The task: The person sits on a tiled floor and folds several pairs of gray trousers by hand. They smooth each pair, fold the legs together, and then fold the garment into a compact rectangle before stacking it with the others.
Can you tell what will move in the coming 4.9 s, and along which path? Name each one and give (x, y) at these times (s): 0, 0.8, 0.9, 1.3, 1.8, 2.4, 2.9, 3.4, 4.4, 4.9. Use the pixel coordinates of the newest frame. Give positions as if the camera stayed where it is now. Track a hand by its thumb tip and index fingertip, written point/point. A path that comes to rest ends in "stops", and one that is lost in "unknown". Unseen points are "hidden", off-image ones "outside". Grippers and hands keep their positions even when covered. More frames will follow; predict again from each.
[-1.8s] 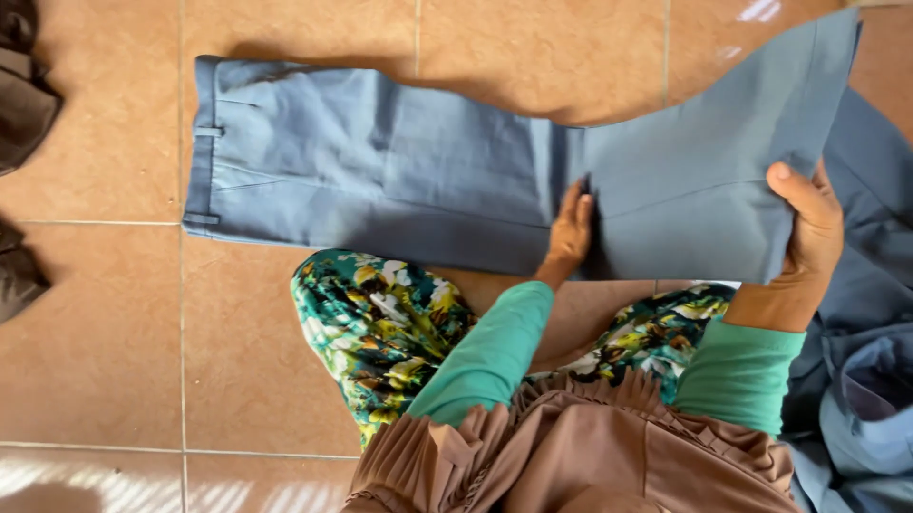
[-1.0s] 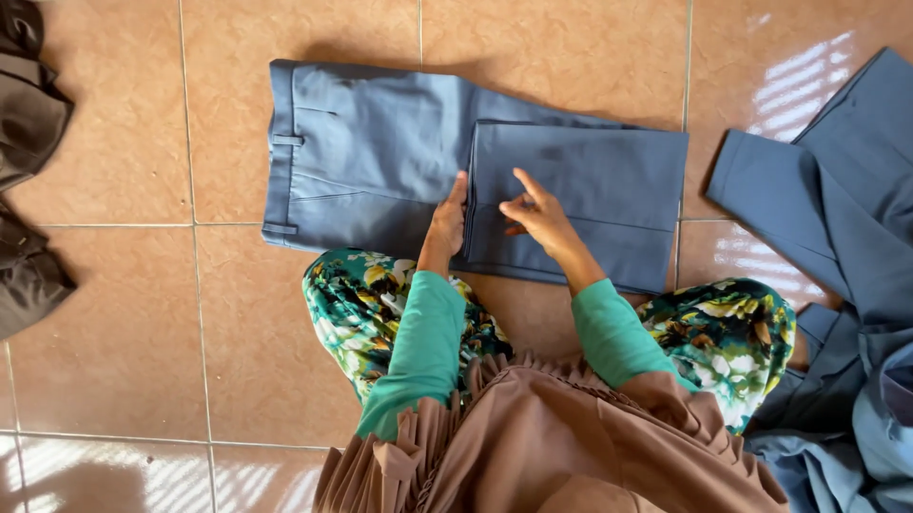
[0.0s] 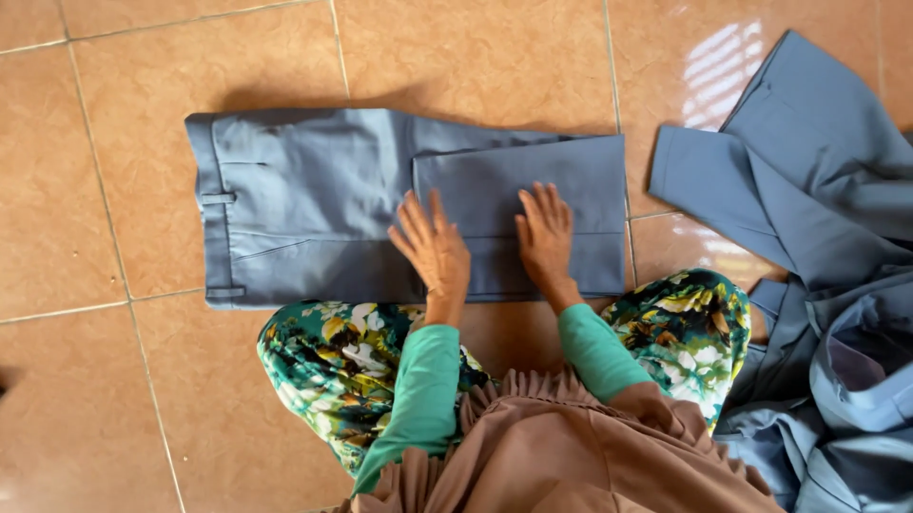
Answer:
blue-gray trousers: (414, 207) (415, 201) (416, 202) (416, 205) (415, 197) (473, 199) (477, 191) (491, 202) (477, 196) (502, 200)
left hand: (455, 226)/(435, 193) (522, 205)/(512, 174) (509, 216)/(503, 186) (441, 234)/(425, 206) (477, 292)/(433, 244) (547, 286)/(541, 286) (560, 309)/(561, 296) (402, 245)/(389, 227) (573, 128)/(568, 129) (590, 113)/(575, 117)
right hand: (517, 214)/(518, 191) (534, 194)/(550, 166) (536, 207)/(548, 178) (585, 202)/(608, 175) (621, 221)/(647, 200) (495, 182)/(521, 129) (513, 251)/(507, 222) (542, 252)/(536, 226) (572, 248)/(574, 248) (557, 255)/(560, 254)

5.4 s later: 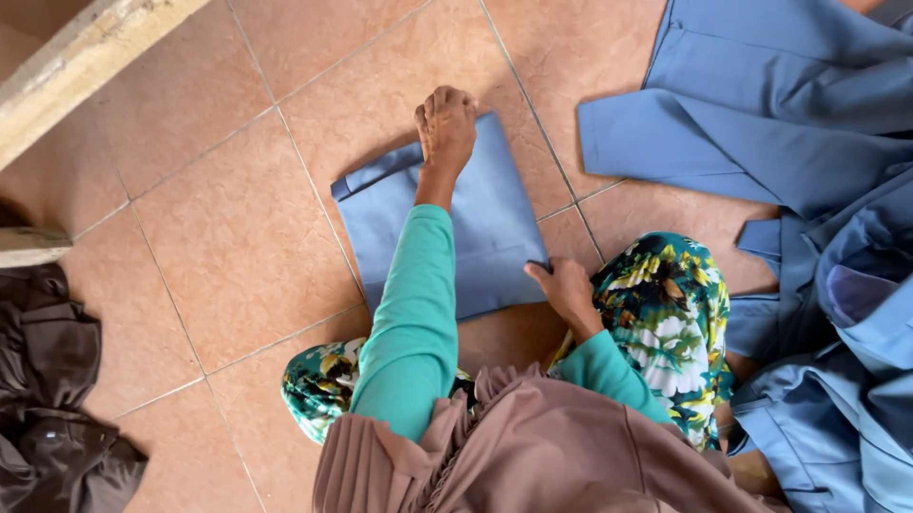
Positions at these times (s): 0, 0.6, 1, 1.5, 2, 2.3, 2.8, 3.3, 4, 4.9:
blue-gray trousers: (456, 228) (445, 227) (445, 225) (448, 222) (444, 229) (455, 223) (423, 258) (373, 256) (439, 223) (446, 226)
left hand: (473, 108)/(468, 105) (459, 221)/(451, 194) (422, 203)/(400, 179) (404, 193)/(377, 175) (405, 260)/(381, 243) (423, 271)/(379, 269) (369, 311)/(377, 297) (361, 247)/(338, 228) (385, 300)/(373, 302) (452, 246)/(432, 219)
right hand: (528, 265)/(548, 281) (474, 206)/(482, 174) (454, 194)/(459, 165) (477, 164)/(486, 136) (490, 233)/(495, 202) (491, 270)/(490, 226) (510, 310)/(482, 264) (468, 301)/(481, 278) (515, 260)/(531, 239) (427, 197)/(392, 186)

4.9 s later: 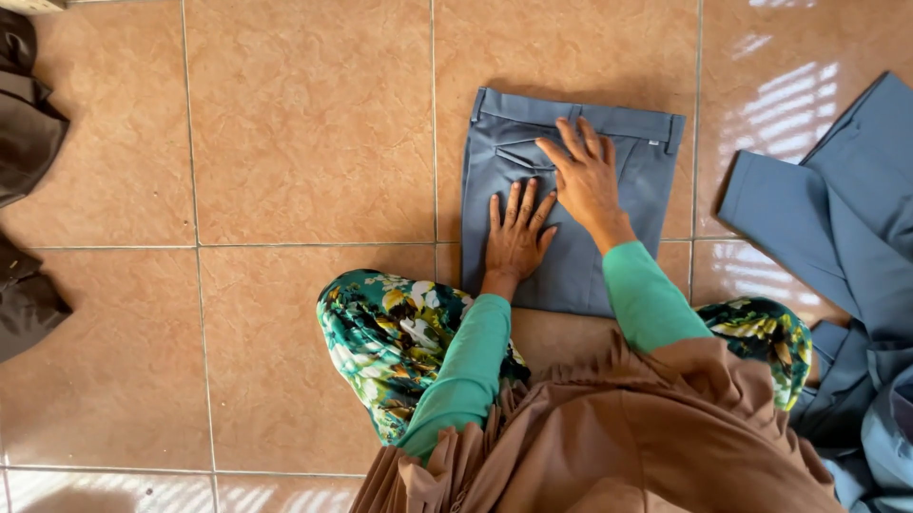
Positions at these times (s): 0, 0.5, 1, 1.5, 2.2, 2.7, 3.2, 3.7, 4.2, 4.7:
blue-gray trousers: (568, 207) (569, 206) (567, 203) (578, 197) (573, 202) (570, 209) (521, 214) (196, 289) (224, 333) (178, 363)
left hand: (556, 227)/(555, 192) (546, 214)/(540, 181) (537, 181)/(529, 148) (572, 201)/(565, 165) (491, 205)/(455, 194) (506, 204)/(484, 211) (455, 169)/(434, 163) (143, 264)/(129, 270) (189, 333)/(174, 344) (211, 324)/(149, 329)
right hand: (560, 168)/(543, 141) (532, 159)/(532, 147) (563, 180)/(577, 146) (608, 198)/(630, 166) (642, 219)/(672, 195) (633, 220)/(649, 217) (583, 188)/(596, 188) (285, 255)/(294, 238) (293, 339)/(321, 315) (268, 302)/(264, 264)

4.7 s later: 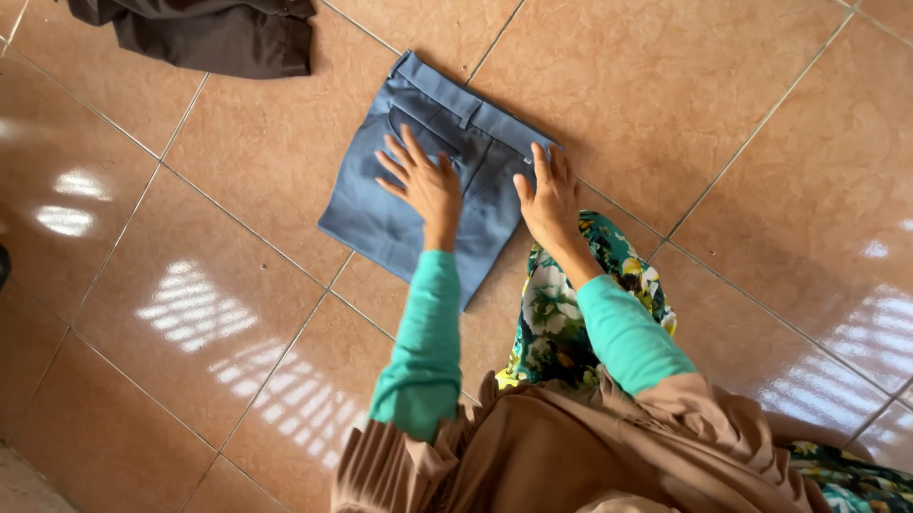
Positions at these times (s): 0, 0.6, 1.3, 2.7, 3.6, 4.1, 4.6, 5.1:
blue-gray trousers: (435, 178) (451, 187) (482, 178) stops
left hand: (441, 163)/(401, 131) (510, 189)/(476, 171) (686, 193)/(666, 155) outside outside outside outside outside
right hand: (518, 179)/(540, 145) (516, 181)/(531, 150) (704, 197)/(731, 181) outside outside outside outside outside

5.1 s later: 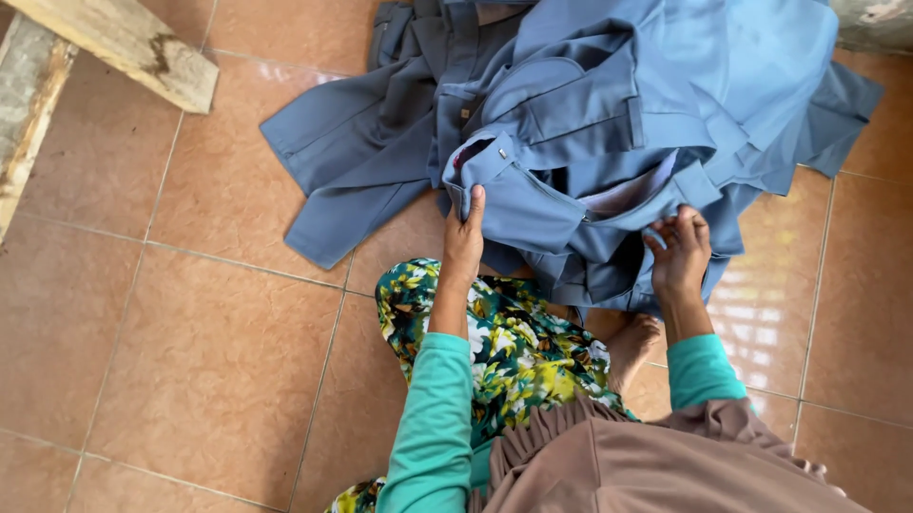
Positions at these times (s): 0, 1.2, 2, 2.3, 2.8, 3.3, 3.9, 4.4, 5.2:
blue-gray trousers: (635, 128) (461, 230) (337, 258) (297, 321) (250, 419) (234, 456) (228, 480) outside (207, 496)
left hand: (480, 186)/(462, 177) (298, 275)/(335, 257) (220, 434)/(243, 412) outside/(227, 499) outside outside (271, 468)/(308, 444) outside outside
right hand: (683, 212)/(683, 211) (338, 315)/(320, 289) (305, 384)/(255, 384) (309, 435)/(267, 443) (297, 462)/(275, 468) (329, 391)/(323, 393) (326, 393)/(314, 399) (271, 322)/(238, 328) (348, 308)/(324, 307)

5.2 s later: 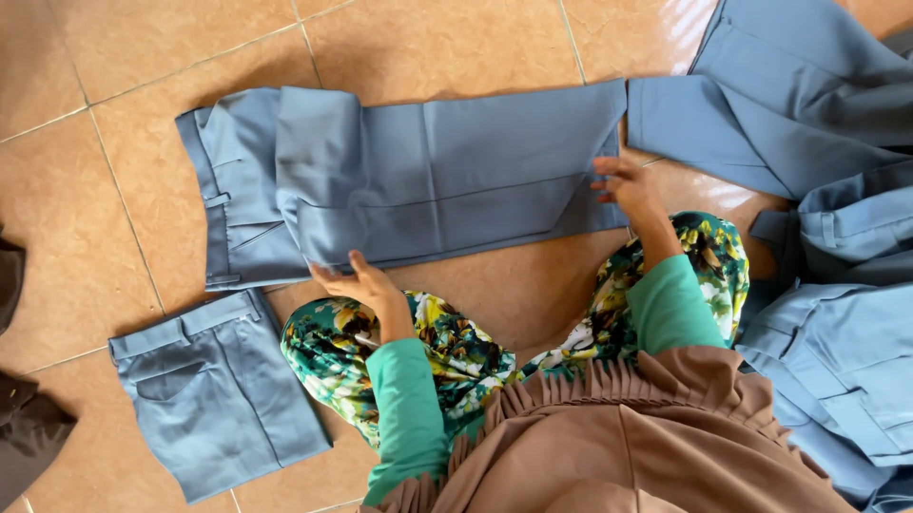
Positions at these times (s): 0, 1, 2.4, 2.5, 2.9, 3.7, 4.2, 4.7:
blue-gray trousers: (399, 182) (405, 173) (409, 183) (405, 183) (397, 181) (412, 174) (414, 179) (426, 183)
left hand: (357, 249)/(325, 259) (421, 260)/(424, 237) (511, 152)/(507, 123) (472, 139)/(465, 109) (457, 140)/(442, 106) (536, 193)/(525, 162) (468, 201)/(444, 179) (496, 198)/(472, 179)
right hand: (606, 188)/(593, 165) (610, 139)/(618, 141) (544, 145)/(559, 115) (549, 143)/(563, 114) (550, 140)/(564, 109) (552, 139)/(565, 107) (602, 167)/(642, 137) (642, 138)/(665, 100)

